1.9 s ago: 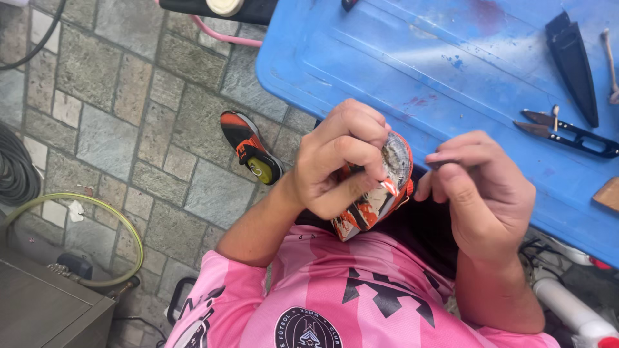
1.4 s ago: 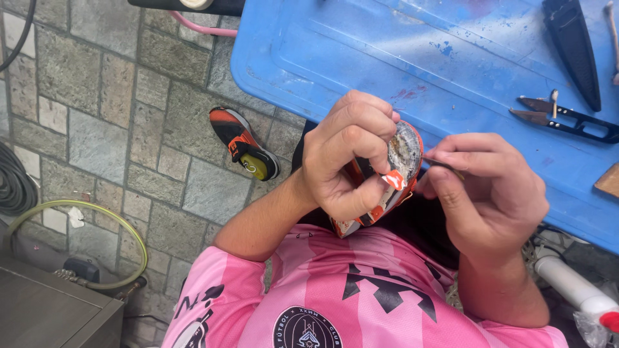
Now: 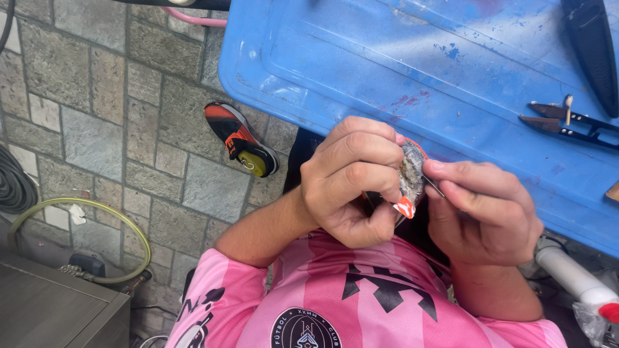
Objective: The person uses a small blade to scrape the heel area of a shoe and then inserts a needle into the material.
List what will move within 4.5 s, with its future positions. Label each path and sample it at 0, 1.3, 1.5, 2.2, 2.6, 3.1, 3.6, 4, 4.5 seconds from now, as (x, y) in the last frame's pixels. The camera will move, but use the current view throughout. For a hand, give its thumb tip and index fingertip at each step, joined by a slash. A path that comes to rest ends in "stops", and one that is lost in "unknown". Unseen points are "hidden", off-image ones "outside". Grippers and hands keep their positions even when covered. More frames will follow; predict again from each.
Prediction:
orange and black sneaker: (406, 184) (407, 183) (407, 182) (425, 183) stops
small blade with yellow wrap: (435, 188) (434, 187) (434, 186) (449, 192) (446, 190) (446, 189) (446, 189) (449, 191) (456, 195)
left hand: (393, 189)/(394, 181) (393, 188)/(392, 181) (399, 188)/(394, 183) (412, 192)/(414, 186) (410, 192)/(411, 185) (410, 193)/(413, 185) (409, 193)/(412, 188) stops
right hand: (430, 179)/(455, 183) (429, 175)/(451, 185) (425, 180)/(450, 189) (443, 179)/(467, 193) (438, 179)/(460, 186) (440, 177)/(461, 186) (442, 179)/(462, 191) (442, 185)/(465, 193) (449, 188)/(478, 191)

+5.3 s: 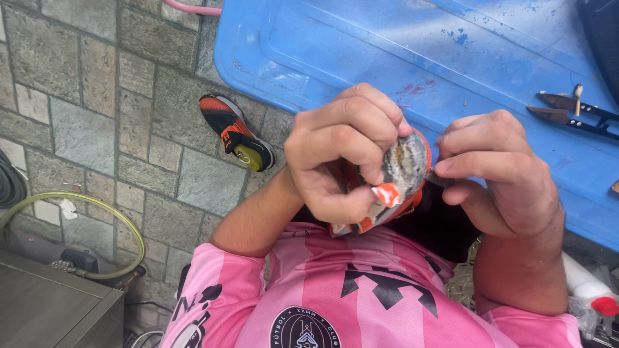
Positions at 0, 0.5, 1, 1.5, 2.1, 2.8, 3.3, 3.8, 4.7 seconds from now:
orange and black sneaker: (392, 186) (390, 200) (388, 203) (389, 205) (388, 202) (389, 209) (397, 208) stops
small blade with yellow wrap: (440, 180) (451, 186) (461, 192) (462, 196) (483, 157) (479, 154) (478, 203) (465, 212) (473, 217)
left hand: (375, 186)/(370, 169) (387, 192)/(387, 177) (390, 189)/(388, 171) (392, 191)/(387, 173) (388, 186)/(388, 171) (397, 194)/(394, 179) (402, 194)/(405, 181) stops
right hand: (432, 197)/(446, 164) (449, 205)/(452, 185) (448, 190)/(443, 171) (456, 195)/(443, 174) (475, 193)/(439, 184) (446, 188)/(434, 169) (480, 211)/(506, 202) (467, 218)/(488, 212) (452, 218)/(509, 219)

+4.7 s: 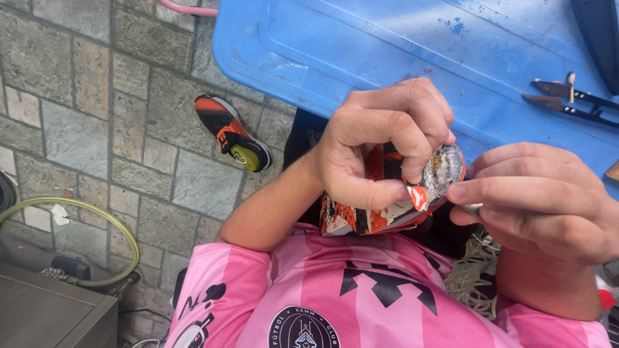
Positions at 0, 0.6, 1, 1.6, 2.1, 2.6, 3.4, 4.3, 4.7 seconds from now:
orange and black sneaker: (399, 201) (402, 201) (401, 201) (419, 169) (458, 240) (462, 207) (471, 198) (469, 192) (459, 204)
small blade with yellow wrap: (470, 209) (467, 207) (488, 180) (505, 136) (513, 154) (525, 155) (556, 111) (548, 109) (553, 117)
left hand: (404, 191)/(406, 172) (410, 189)/(411, 171) (406, 187)/(407, 172) (455, 187)/(438, 149) (478, 283)/(467, 246) (443, 226)/(480, 218) (416, 193)/(434, 173) (450, 187)/(455, 150) (456, 176)/(465, 144)
right hand: (450, 210)/(506, 209) (447, 187)/(506, 208) (460, 175)/(492, 186) (509, 146)/(512, 138) (516, 170)/(477, 157) (524, 220)/(500, 164) (479, 128)/(522, 132) (480, 132)/(518, 142) (478, 130)/(526, 128)

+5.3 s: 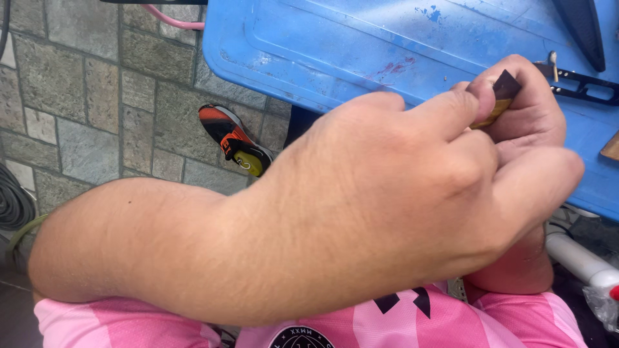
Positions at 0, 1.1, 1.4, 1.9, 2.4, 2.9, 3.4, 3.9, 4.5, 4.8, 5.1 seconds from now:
orange and black sneaker: hidden (382, 253) (428, 177) (374, 253) (382, 185) (407, 183) (418, 187) stops
small blade with yellow wrap: (500, 99) (519, 108) (503, 101) (477, 79) (468, 81) (502, 173) (450, 199) hidden hidden hidden hidden
left hand: (467, 165)/(468, 184) (443, 159)/(475, 144) (409, 170)/(413, 156) (415, 173)/(421, 121) (372, 184)/(395, 172) (394, 184)/(402, 165) (403, 193)/(413, 174) (406, 196)/(418, 173) (405, 200)/(416, 177) (402, 198)/(415, 177) (399, 197)/(412, 175)
right hand: (446, 114)/(483, 119) (454, 123)/(491, 133) (440, 124)/(482, 124) (425, 115)/(454, 105) (462, 109)/(452, 103) (499, 159)/(521, 146) (451, 177)/(468, 194) (454, 189)/(456, 181) (450, 178)/(458, 188) (443, 173)/(449, 184) (433, 186)/(458, 189)

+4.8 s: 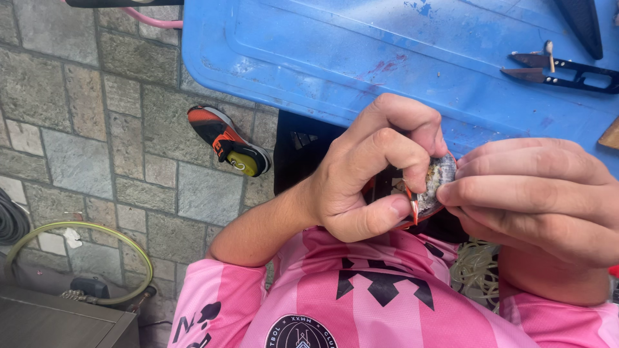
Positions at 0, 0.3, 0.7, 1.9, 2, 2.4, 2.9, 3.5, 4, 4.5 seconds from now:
small blade with yellow wrap: hidden hidden hidden (458, 196) (457, 195) (452, 193) (463, 192) (464, 197) (477, 195) (481, 193)
left hand: (404, 203)/(416, 180) (401, 201)/(413, 178) (400, 204)/(411, 180) (413, 210)/(424, 184) stops
right hand: (446, 172)/(453, 183) (437, 186)/(463, 190) (457, 187)/(483, 185) (480, 197)/(499, 185) (479, 200)/(495, 187) (474, 198)/(485, 180) (484, 191)/(508, 178) (440, 202)/(480, 177) (443, 193)/(477, 180) (440, 201)/(470, 185)

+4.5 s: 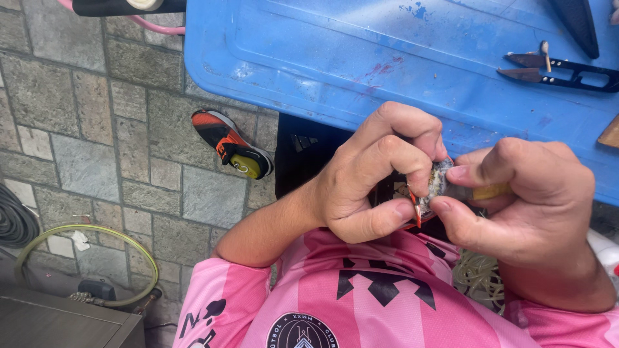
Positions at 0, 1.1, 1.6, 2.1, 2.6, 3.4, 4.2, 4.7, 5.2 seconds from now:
orange and black sneaker: (420, 193) (424, 192) (424, 192) (424, 194) (413, 191) (454, 222) (474, 194) (465, 206) (432, 192)
small blade with yellow wrap: (478, 192) (464, 186) (476, 194) (461, 210) (490, 156) (582, 175) (543, 144) (540, 142) (538, 146)
left hand: (410, 206)/(419, 183) (414, 202)/(422, 177) (415, 202)/(422, 177) (415, 204)/(424, 177) (425, 228)/(406, 178) (489, 232)/(515, 228) (480, 196)/(503, 198) (463, 191)/(448, 215) (455, 237)/(425, 155)
right hand: (438, 201)/(467, 185) (477, 191)/(495, 168) (440, 199)/(473, 178) (430, 196)/(457, 184) (482, 173)/(491, 131) (543, 192)/(549, 183) (474, 140)/(518, 161) (479, 141)/(511, 160) (486, 157)/(503, 148)

